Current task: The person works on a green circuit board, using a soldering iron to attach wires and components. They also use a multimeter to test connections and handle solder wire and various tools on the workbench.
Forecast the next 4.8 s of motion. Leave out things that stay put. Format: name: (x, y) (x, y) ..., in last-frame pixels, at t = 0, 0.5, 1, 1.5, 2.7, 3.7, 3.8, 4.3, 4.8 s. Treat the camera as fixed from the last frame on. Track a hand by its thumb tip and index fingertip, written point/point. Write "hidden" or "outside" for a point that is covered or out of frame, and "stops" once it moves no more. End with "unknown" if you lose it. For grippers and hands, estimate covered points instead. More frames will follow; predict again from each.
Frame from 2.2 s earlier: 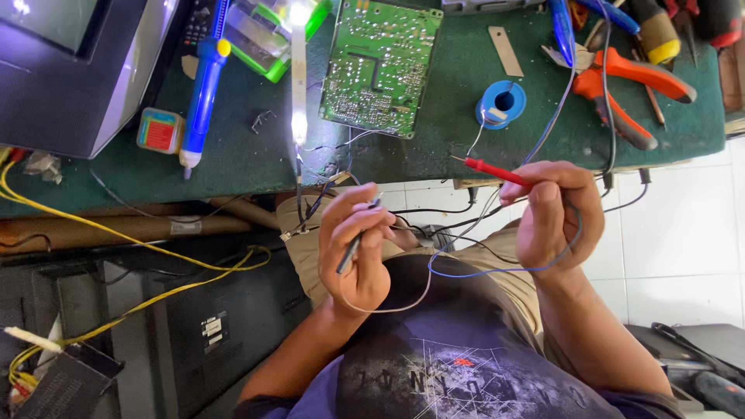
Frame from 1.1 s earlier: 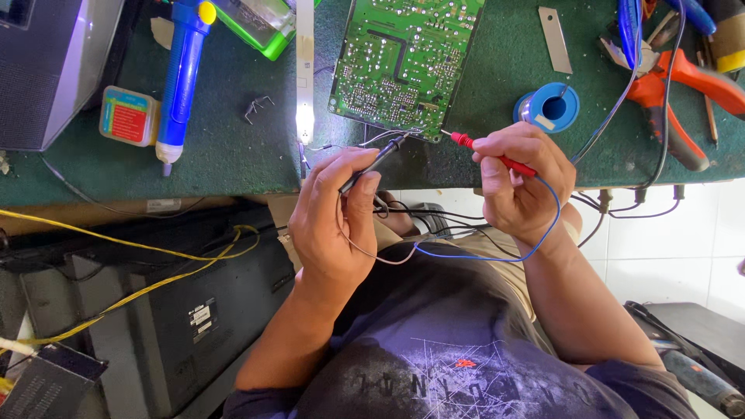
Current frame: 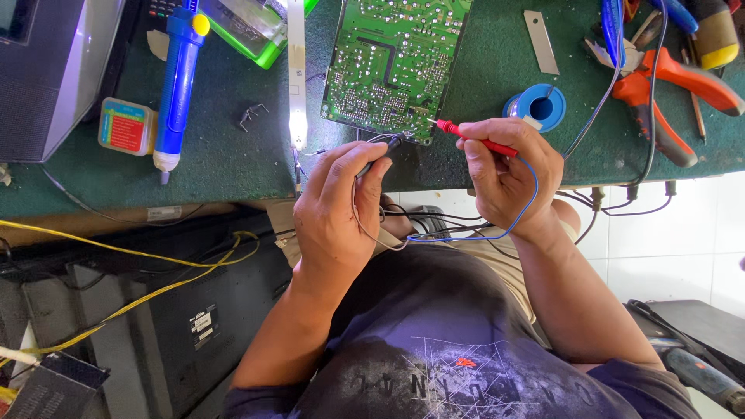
black multimeter probe: (372, 161) (373, 161) (379, 159) (377, 157) (387, 153) (392, 151) (393, 150) (394, 150) (387, 153)
left hand: (382, 162)/(380, 149) (382, 163)/(382, 149) (384, 167)/(384, 151) (383, 166)/(383, 149) (397, 156)/(396, 141) (397, 155)/(398, 138) (397, 155)/(398, 138) (397, 156)/(398, 139) (392, 160)/(392, 142)
right hand: (472, 137)/(465, 132) (455, 140)/(451, 135) (457, 140)/(452, 134) (456, 141)/(449, 135) stops

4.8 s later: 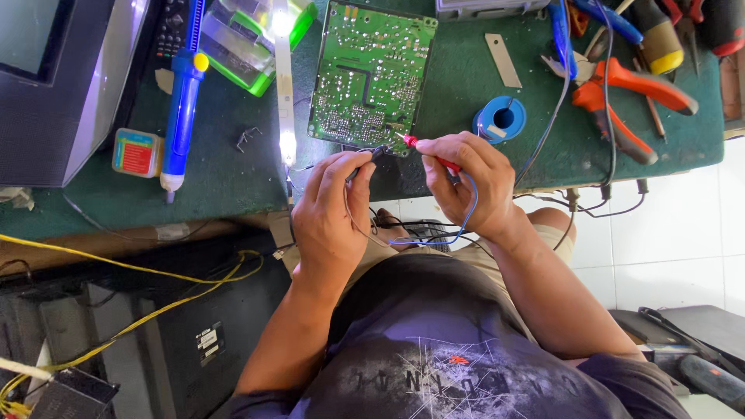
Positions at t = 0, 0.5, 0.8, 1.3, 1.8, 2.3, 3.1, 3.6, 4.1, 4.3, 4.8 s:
red multimeter probe: (435, 155) (435, 157) (435, 156) (436, 157) (437, 157) (437, 157) (436, 159) (437, 158) (441, 157) (469, 170) hidden
black multimeter probe: (363, 165) (366, 166) (368, 165) (372, 163) (374, 161) (375, 162) (375, 161) (376, 160) (378, 162) (380, 178) (407, 270)
left hand: (368, 171)/(367, 156) (374, 169)/(373, 154) (375, 167)/(373, 154) (376, 166)/(377, 151) (376, 170)/(375, 154) (376, 170)/(375, 155) (375, 169)/(374, 156) (375, 170)/(375, 156) (376, 174)/(375, 159) (377, 192)/(379, 176) (405, 277)/(409, 265)
right hand: (422, 156)/(417, 150) (422, 154)/(415, 150) (424, 155)/(415, 151) (423, 157)/(417, 153) (429, 160)/(424, 146) (428, 159)/(424, 147) (428, 162)/(422, 149) (427, 162)/(422, 150) (435, 161)/(430, 150) (460, 178)/(461, 165) (611, 251)/(600, 239)

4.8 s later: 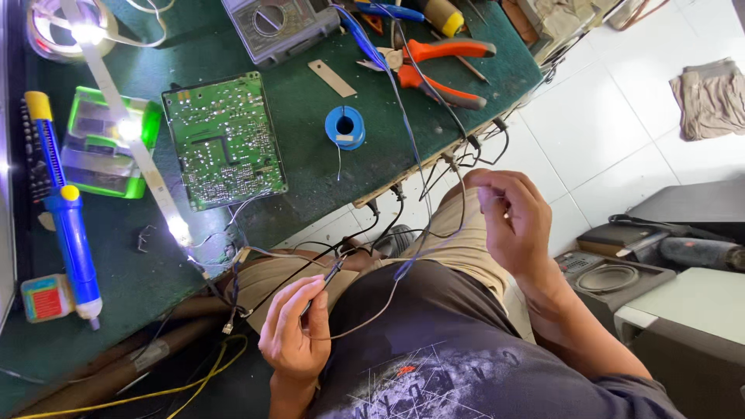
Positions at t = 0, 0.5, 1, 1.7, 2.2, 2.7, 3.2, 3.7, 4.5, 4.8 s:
black multimeter probe: (319, 287) (336, 277) (310, 278) hidden hidden hidden hidden hidden hidden hidden
teal soldering iron: outside outside outside outside outside outside outside outside outside (538, 255)
left hand: (319, 294)/(319, 282) (335, 290)/(335, 278) (311, 292)/(310, 278) (339, 277)/(352, 253) (328, 282)/(335, 272) (300, 258)/(300, 249) (309, 221)/(308, 212) (326, 217)/(332, 213) (316, 227)/(318, 229) (315, 239)/(313, 226)
right hand: (485, 191)/(473, 185) (466, 192)/(467, 196) (483, 213)/(499, 222) (451, 246)/(446, 234) (383, 269)/(379, 265) (383, 249)/(385, 244) outside outside outside (610, 275)/(610, 222)

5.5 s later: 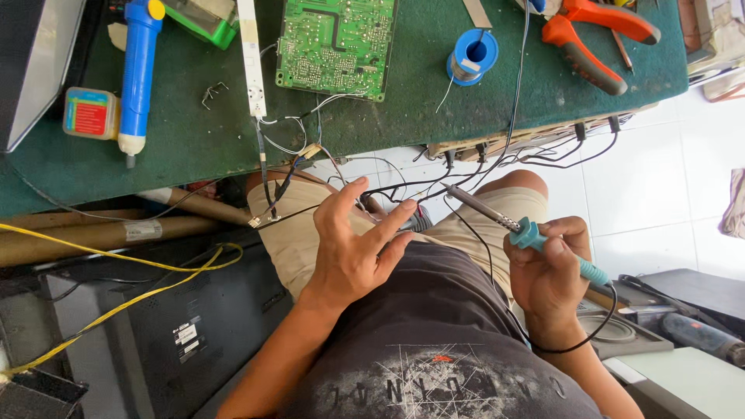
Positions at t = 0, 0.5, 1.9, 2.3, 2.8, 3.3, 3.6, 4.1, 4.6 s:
teal soldering iron: (527, 236) (514, 244) (488, 244) (480, 245) (479, 242) (481, 249) (480, 247) (523, 224) (496, 196)
thin white and black wire harness: (310, 151) (310, 151) (310, 151) (310, 151) (310, 151) (310, 151) (310, 151) (332, 106) (345, 125)
left hand: (409, 232)/(412, 204) (382, 210)/(383, 179) (378, 222)/(402, 198) (363, 212)/(403, 191) (388, 198)/(364, 196) (344, 182)/(368, 165) (352, 185)/(374, 165) (321, 128)/(317, 119) (313, 162)/(327, 145)
right hand: (554, 243)/(551, 231) (534, 264)/(543, 244) (500, 271)/(513, 268) (506, 274)/(498, 276) (496, 275)/(491, 273) (496, 277)/(487, 279) (498, 278)/(491, 279) (570, 273)/(575, 245) (549, 232)/(559, 214)

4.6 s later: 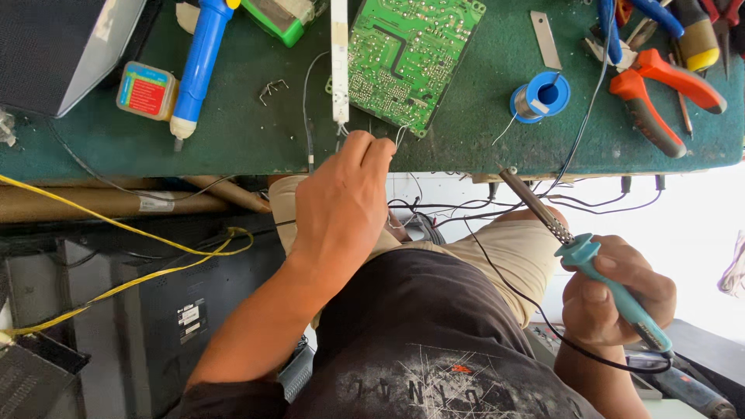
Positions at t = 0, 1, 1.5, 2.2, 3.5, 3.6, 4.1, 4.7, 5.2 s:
teal soldering iron: (580, 253) (493, 102) (504, 106) (728, 304) (573, 235) (571, 232) (562, 224) (548, 213) (535, 208)
green circuit board: (407, 61) (409, 49) (426, 54) (443, 79) (431, 87) stops
white LED strip: (340, 61) (323, 0) outside (359, 66) stops
thin white and black wire harness: (399, 140) (359, 167) (359, 167) (410, 158) hidden hidden hidden hidden hidden
left hand: (365, 173)/(384, 159) (320, 40)/(331, 29) (352, 36)/(354, 43) (403, 152)/(406, 154) (431, 151)/(428, 156) (435, 150)/(426, 154) (436, 149)/(435, 157) (440, 143)/(436, 154) (435, 147)/(430, 158)
right hand: (598, 284)/(609, 267) (423, 148)/(467, 129) (448, 139)/(476, 124) (729, 350)/(734, 315) (598, 254)/(596, 240) (597, 251)/(595, 238) (586, 242)/(585, 229) (558, 226)/(571, 219) (544, 215)/(555, 216)

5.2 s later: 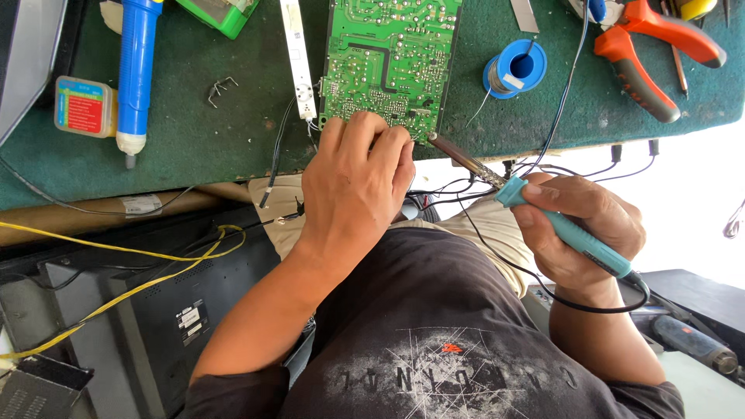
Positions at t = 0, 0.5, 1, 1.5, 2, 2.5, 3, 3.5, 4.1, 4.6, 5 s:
teal soldering iron: (514, 193) (511, 191) (510, 192) (514, 192) (538, 208) (512, 198) (509, 197) (509, 197) (708, 217) outside (591, 34)
thin white and black wire harness: hidden hidden hidden hidden (402, 143) (401, 143) (402, 144) (401, 144) (372, 165) (305, 178) (323, 189)
left hand: (401, 137)/(395, 151) (401, 138)/(393, 149) (400, 137)/(393, 149) (393, 137)/(385, 150) (388, 146)/(384, 150) (385, 153)/(379, 157) (386, 154)/(379, 156) (386, 152)/(379, 157) (365, 172)/(357, 175) (271, 172)/(264, 181) (308, 206)/(288, 201)
right hand: (525, 201)/(537, 201) (522, 200)/(533, 197) (521, 200)/(533, 197) (526, 201)/(539, 197) (554, 219)/(564, 210) (524, 207)/(535, 204) (522, 208)/(533, 205) (523, 206)/(533, 203) (734, 256)/(735, 236) outside (486, 115)/(563, 62)

